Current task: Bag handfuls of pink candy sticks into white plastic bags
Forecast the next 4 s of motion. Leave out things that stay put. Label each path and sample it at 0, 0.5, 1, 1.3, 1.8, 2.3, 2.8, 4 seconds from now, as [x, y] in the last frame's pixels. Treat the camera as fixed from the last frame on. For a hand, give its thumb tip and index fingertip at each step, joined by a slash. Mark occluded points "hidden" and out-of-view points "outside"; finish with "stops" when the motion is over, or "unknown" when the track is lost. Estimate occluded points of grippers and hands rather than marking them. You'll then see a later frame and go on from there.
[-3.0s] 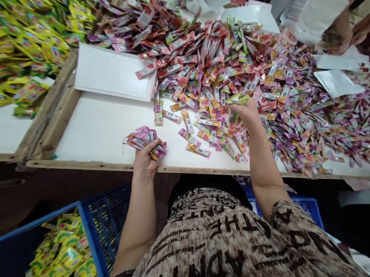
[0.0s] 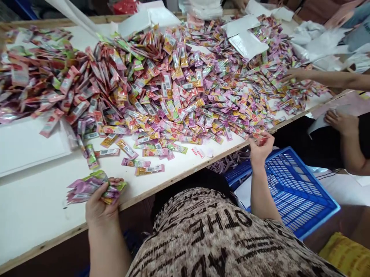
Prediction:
right hand: [249, 138]/[256, 133] [294, 119]/[290, 122] [234, 129]/[235, 124] [239, 130]/[238, 130] [203, 137]/[203, 135] [176, 151]/[174, 152] [174, 160]/[173, 162] [152, 103]/[155, 102]

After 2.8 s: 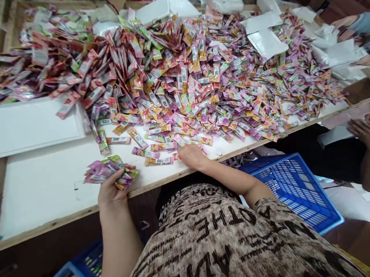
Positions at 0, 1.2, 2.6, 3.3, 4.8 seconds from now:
bunch of pink candy sticks: [111, 171] [110, 174] [159, 158] [181, 155] [182, 144]
left hand: [128, 171]/[123, 165] [125, 170]/[121, 165] [175, 164]/[169, 151] [194, 166]/[187, 149] [77, 119]/[71, 120]
right hand: [184, 154]/[183, 156] [168, 96]/[172, 94] [179, 152]/[181, 146] [190, 146]/[180, 143] [174, 155]/[176, 144]

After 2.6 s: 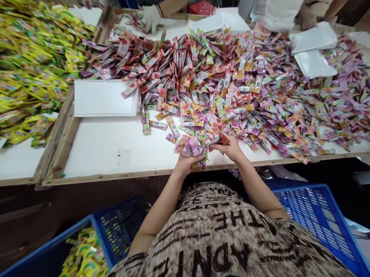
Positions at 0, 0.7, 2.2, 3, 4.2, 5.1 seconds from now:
bunch of pink candy sticks: [192, 147] [209, 150] [211, 141] hidden hidden hidden
white plastic bag: [106, 99] [106, 99] [98, 98] [183, 142] [177, 119] [208, 101]
left hand: [205, 156]/[200, 144] [221, 162]/[215, 146] [137, 100]/[132, 100] [203, 154]/[203, 152] [208, 140]/[210, 139] [204, 143]/[201, 138]
right hand: [211, 146]/[212, 141] [221, 143]/[209, 139] [202, 148]/[205, 139] unknown

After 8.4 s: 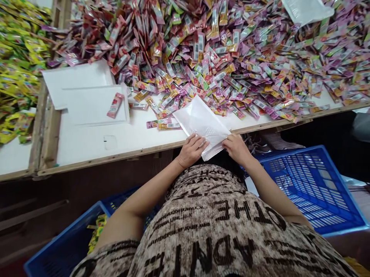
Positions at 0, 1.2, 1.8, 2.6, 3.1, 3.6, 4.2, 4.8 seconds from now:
white plastic bag: [202, 126] [207, 127] [202, 130] [192, 123] [215, 110] outside hidden hidden
left hand: [202, 149]/[209, 143] [198, 151]/[212, 142] [196, 156]/[202, 148] [186, 134]/[178, 136] [178, 122]/[181, 126] unknown
right hand: [223, 145]/[222, 148] [227, 156]/[226, 156] [227, 130]/[218, 135] [206, 129]/[211, 127] [231, 120]/[228, 124] outside [215, 113]/[214, 114] [193, 110]/[185, 106]

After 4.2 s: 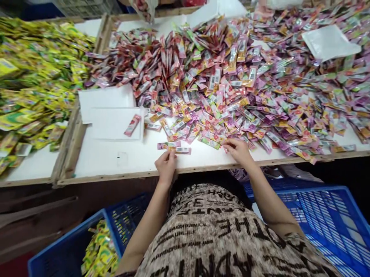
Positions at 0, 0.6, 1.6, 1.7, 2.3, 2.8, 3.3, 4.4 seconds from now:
bunch of pink candy sticks: hidden [191, 137] [175, 141] [180, 136] [179, 156] [152, 159] [135, 155] [133, 155]
left hand: [174, 151]/[177, 155] [172, 153]/[176, 155] [153, 158]/[157, 159] [153, 158]/[157, 158] [185, 160]/[181, 148] [140, 149]/[152, 153] [146, 156]/[136, 153] [145, 153]/[138, 154]
right hand: [225, 145]/[224, 145] [203, 137]/[196, 133] [179, 139]/[176, 139] [182, 135]/[178, 133] [179, 156]/[179, 145] [175, 148]/[165, 143] [169, 153]/[169, 153] [227, 129]/[232, 128]

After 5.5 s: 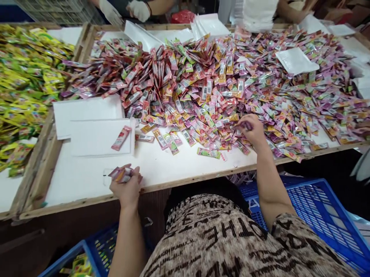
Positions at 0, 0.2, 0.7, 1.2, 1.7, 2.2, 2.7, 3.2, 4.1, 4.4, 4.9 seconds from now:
bunch of pink candy sticks: [122, 174] [175, 165] [172, 172] [115, 176] [114, 175] [115, 174] [115, 174] [116, 172] [170, 163] [175, 160] [182, 155]
left hand: [141, 167]/[132, 165] [183, 163]/[180, 154] [183, 171]/[177, 159] [123, 166]/[120, 166] [121, 167]/[122, 167] [123, 167]/[122, 166] [123, 166]/[123, 166] [123, 167]/[123, 165] [178, 159]/[179, 153] [182, 156]/[181, 148] [189, 162]/[176, 144]
right hand: [237, 125]/[236, 124] [204, 144]/[204, 140] [163, 164]/[162, 151] [195, 142]/[196, 140] [181, 140]/[182, 133] [194, 127]/[196, 122] unknown

